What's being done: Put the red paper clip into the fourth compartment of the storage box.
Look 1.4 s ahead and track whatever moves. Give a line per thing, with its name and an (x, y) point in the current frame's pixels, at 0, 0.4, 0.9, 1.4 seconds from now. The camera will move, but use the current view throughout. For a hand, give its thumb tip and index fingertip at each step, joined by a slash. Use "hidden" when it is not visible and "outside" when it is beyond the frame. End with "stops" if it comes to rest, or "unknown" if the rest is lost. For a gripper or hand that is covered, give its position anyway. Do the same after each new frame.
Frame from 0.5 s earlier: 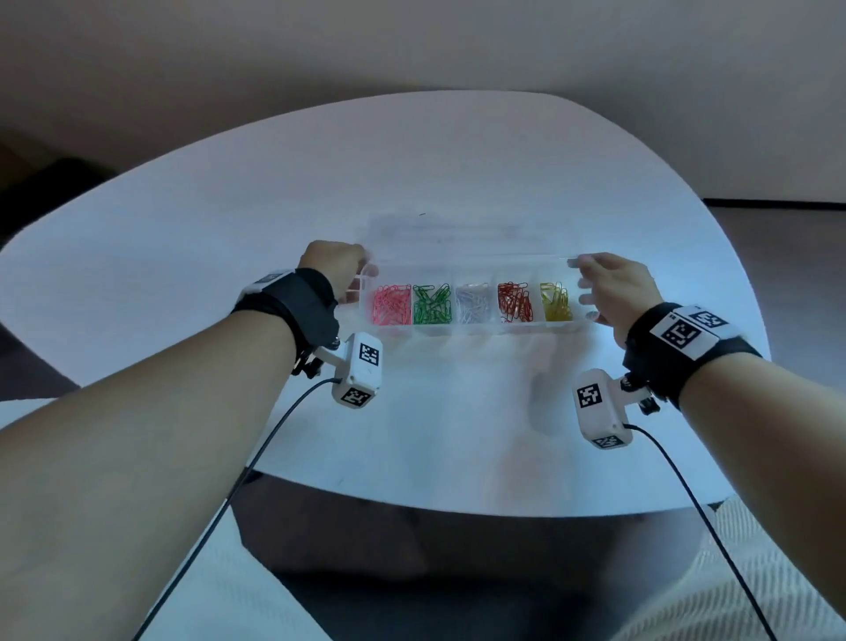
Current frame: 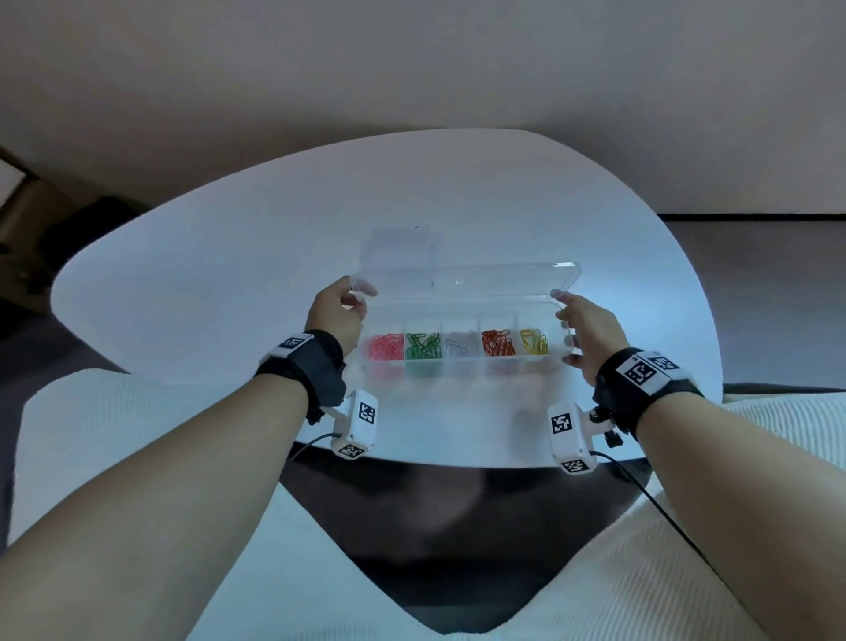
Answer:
left hand: (356, 311)/(377, 296) (383, 320)/(386, 311) (392, 358)/(408, 325) (386, 366)/(390, 346)
right hand: (555, 306)/(548, 301) (552, 330)/(557, 308) (548, 337)/(569, 291) (526, 371)/(515, 326)

